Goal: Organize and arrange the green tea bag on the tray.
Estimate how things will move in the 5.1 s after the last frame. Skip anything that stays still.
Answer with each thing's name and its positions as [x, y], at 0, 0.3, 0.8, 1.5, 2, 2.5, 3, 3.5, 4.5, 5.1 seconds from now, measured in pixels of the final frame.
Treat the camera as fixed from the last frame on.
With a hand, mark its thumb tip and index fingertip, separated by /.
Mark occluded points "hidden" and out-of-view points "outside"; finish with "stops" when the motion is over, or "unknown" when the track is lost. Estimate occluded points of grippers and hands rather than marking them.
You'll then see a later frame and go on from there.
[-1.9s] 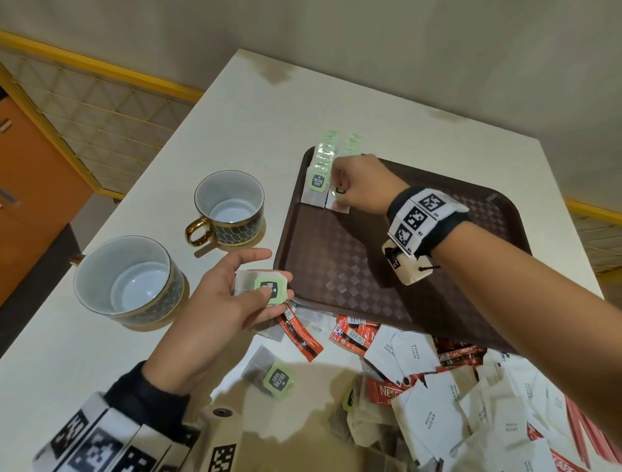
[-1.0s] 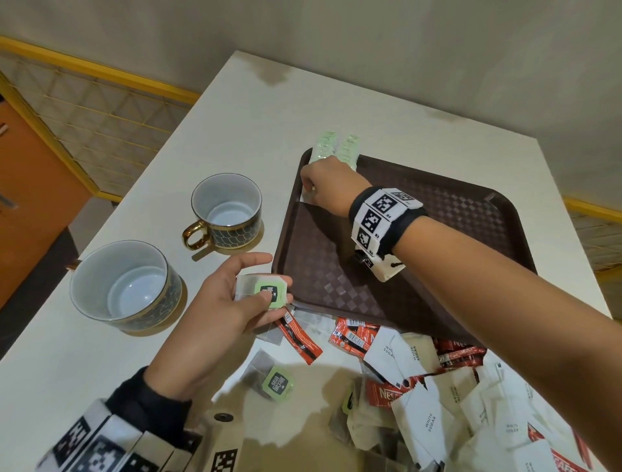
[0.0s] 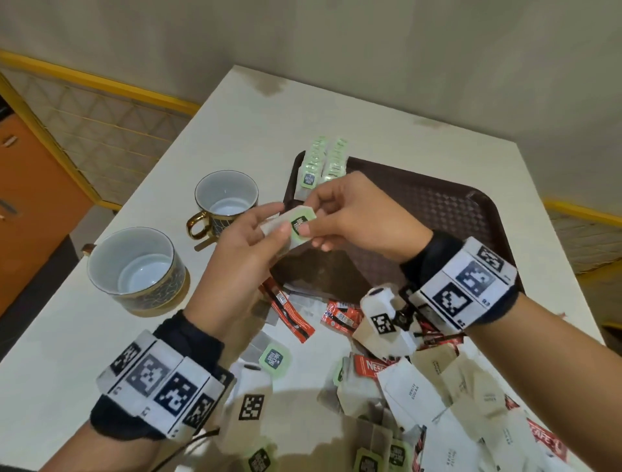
green tea bag: [291, 227] [307, 208] [305, 192] stops
bunch of green tea bags: [268, 354] [268, 354] [268, 354] [268, 354] [263, 360] [251, 328] [239, 296] [259, 434] [281, 376] [266, 382]
green tea bag: [257, 459] [257, 459] [257, 459] [257, 459] [257, 459] [252, 457] [254, 443] [282, 387] hidden hidden
green tea bag: [369, 451] [369, 451] [369, 451] [369, 451] [369, 451] [369, 451] [369, 451] [373, 442] [381, 425] [276, 385]
left hand: [287, 226]/[288, 206] [290, 253]/[285, 221] [234, 304]/[239, 280] [165, 320]/[165, 303] [235, 327]/[252, 316] [277, 319]/[259, 305] [258, 325]/[227, 320] [290, 348]/[313, 445] [305, 377]/[323, 377] [287, 395]/[308, 372]
right hand: [300, 229]/[302, 226] [320, 203]/[321, 203] [309, 187]/[310, 177] [272, 239]/[281, 234] [281, 356]/[274, 356] outside/[243, 470] outside/[255, 466] [266, 438]/[280, 385] [382, 434]/[387, 435] [358, 395]/[360, 387]

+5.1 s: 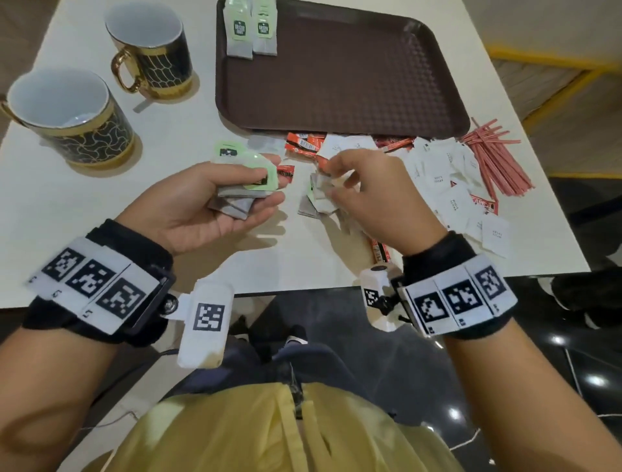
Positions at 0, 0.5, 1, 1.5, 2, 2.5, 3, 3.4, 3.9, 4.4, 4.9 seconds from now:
bunch of green tea bags: [243, 182] [153, 187] [155, 178] [153, 143] [185, 99] [253, 48] [223, 22] [202, 5] outside [142, 15] [155, 30]
small pile of green tea bags: [318, 197] [300, 198] [285, 195] [278, 111] [235, 115] hidden hidden hidden hidden hidden hidden
green tea bag: hidden hidden hidden hidden hidden hidden [275, 70] [267, 68] [244, 30] [236, 39] [236, 39]
green tea bag: hidden hidden hidden hidden hidden hidden hidden hidden hidden [247, 18] [262, 35]
left hand: [264, 173]/[280, 169] [185, 171]/[203, 156] [188, 157]/[213, 155] [195, 122]/[216, 126] [215, 90]/[245, 85] [285, 89]/[275, 60] [251, 47]/[247, 43] [254, 55]/[232, 34] [204, 64]/[180, 31] [205, 80]/[189, 53] [214, 90]/[198, 65]
right hand: [328, 183]/[329, 179] [307, 216]/[315, 198] [293, 202]/[293, 195] [284, 112]/[264, 93] [236, 94]/[235, 82] [289, 41]/[288, 36] [285, 95]/[274, 78] [268, 65]/[270, 58] [247, 39]/[256, 20] [249, 32]/[262, 12] [268, 53]/[276, 19]

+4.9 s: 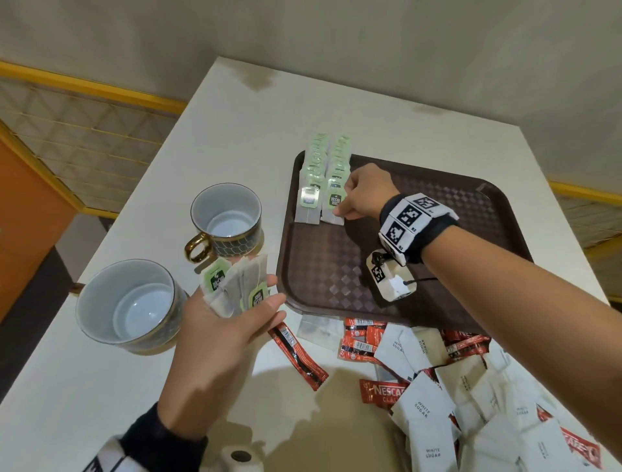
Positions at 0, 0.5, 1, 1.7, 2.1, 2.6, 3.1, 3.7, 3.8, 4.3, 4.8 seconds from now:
bunch of green tea bags: [235, 285] [238, 288] [242, 288] [286, 286] [288, 291] [291, 289] [299, 301] [308, 292] [295, 284] [258, 294] [221, 309]
green tea bag: hidden hidden hidden [311, 290] [347, 275] [343, 286] [350, 299] [389, 260] [396, 264] [332, 227] [310, 210]
green tea bag: hidden hidden hidden hidden hidden hidden hidden hidden hidden [356, 230] [332, 213]
left hand: [280, 299]/[269, 268] [283, 306]/[271, 272] [281, 303]/[275, 271] [307, 293]/[326, 264] [319, 300]/[328, 267] [329, 286]/[328, 262] [330, 302]/[332, 285] [336, 303]/[332, 278] [315, 284]/[317, 262] [281, 280]/[288, 264] [247, 294]/[247, 276]
right hand: [336, 215]/[351, 193] [310, 222]/[316, 190] [327, 223]/[331, 203] [330, 261]/[322, 247] [364, 274]/[351, 248] [336, 308]/[346, 272] [332, 298]/[336, 293] [370, 265]/[373, 260] [391, 254]/[386, 258] [356, 218]/[349, 221] [315, 203]/[320, 201]

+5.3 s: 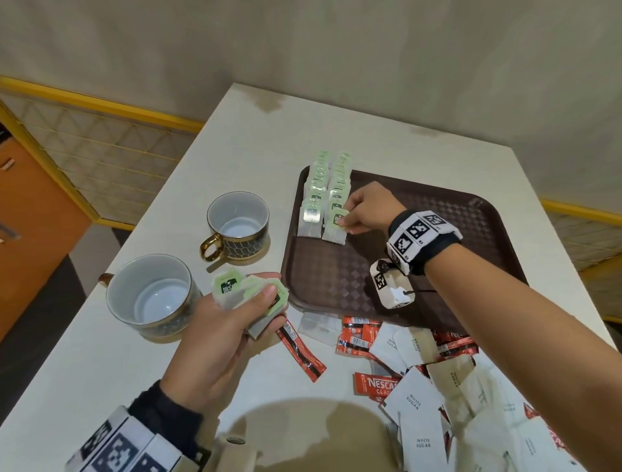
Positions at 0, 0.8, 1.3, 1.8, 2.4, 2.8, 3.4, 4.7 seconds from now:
right hand: [341, 225]/[346, 216] [327, 232]/[328, 218] [326, 223]/[329, 213] [311, 223]/[306, 214] [318, 212]/[317, 203] [342, 225]/[353, 219] [356, 209]/[353, 208] [353, 191]/[351, 195]

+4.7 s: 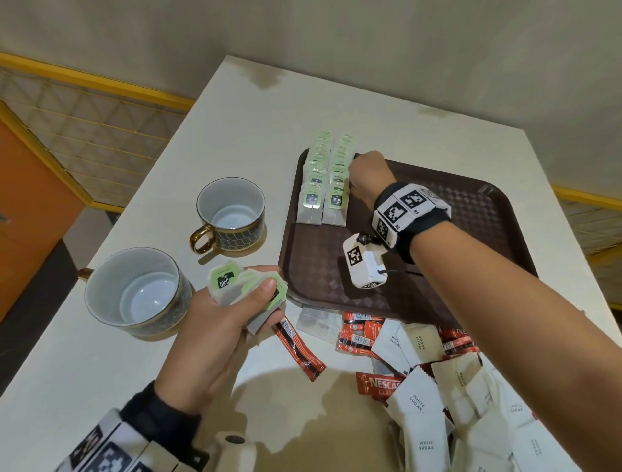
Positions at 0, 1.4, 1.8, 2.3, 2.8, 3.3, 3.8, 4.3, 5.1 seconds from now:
bunch of green tea bags: [247, 291] [253, 301] [253, 299] [257, 267] [262, 272] [252, 273] [257, 272] [280, 257] [298, 259]
green tea bag: hidden hidden [269, 305] [289, 267] [355, 221] [334, 207] [331, 208] [334, 210] [344, 217]
left hand: [272, 283]/[273, 268] [273, 293]/[279, 278] [266, 285]/[281, 273] [271, 249]/[282, 237] [280, 257]/[295, 250] [271, 257]/[283, 249] [277, 256]/[291, 249] [287, 240]/[310, 238] [331, 268]/[325, 236]
right hand: [356, 177]/[354, 181] [336, 207]/[335, 201] [309, 219]/[314, 207] [301, 204]/[314, 218] [360, 216]/[361, 211] [338, 201]/[339, 191] [334, 217]/[333, 205] [303, 220]/[311, 222] [362, 260]/[363, 252]

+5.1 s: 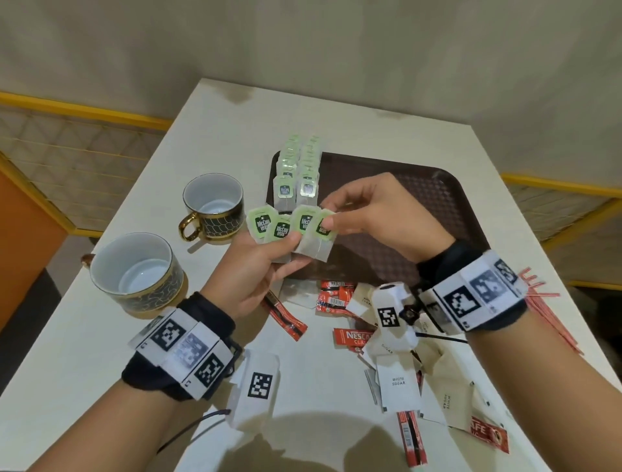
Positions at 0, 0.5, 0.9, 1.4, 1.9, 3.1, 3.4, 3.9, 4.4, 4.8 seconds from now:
bunch of green tea bags: [273, 230] [241, 243] [230, 242] [232, 246] [239, 242] hidden hidden hidden hidden hidden
green tea bag: [305, 230] [290, 202] [285, 201] [284, 200] [284, 200] hidden hidden hidden hidden hidden
green tea bag: [320, 236] [314, 219] [311, 210] [307, 200] [305, 202] hidden hidden hidden hidden hidden
green tea bag: [280, 232] [251, 246] [238, 245] [241, 248] [246, 248] [308, 206] [310, 205] [307, 206] stops
left hand: [300, 232]/[296, 211] [263, 244]/[271, 239] [251, 241]/[259, 235] [253, 244]/[263, 238] [248, 241]/[260, 234] [281, 200]/[277, 193] [285, 196]/[280, 178] [286, 199]/[282, 196] [288, 202]/[281, 194] [283, 205]/[279, 192]
right hand: [325, 223]/[326, 218] [295, 199]/[298, 194] [285, 198]/[288, 191] [308, 196]/[311, 187] [310, 212]/[307, 200] [310, 204]/[313, 194] [312, 209]/[317, 190] [314, 220]/[315, 197] [308, 219]/[311, 199] [307, 217]/[311, 200]

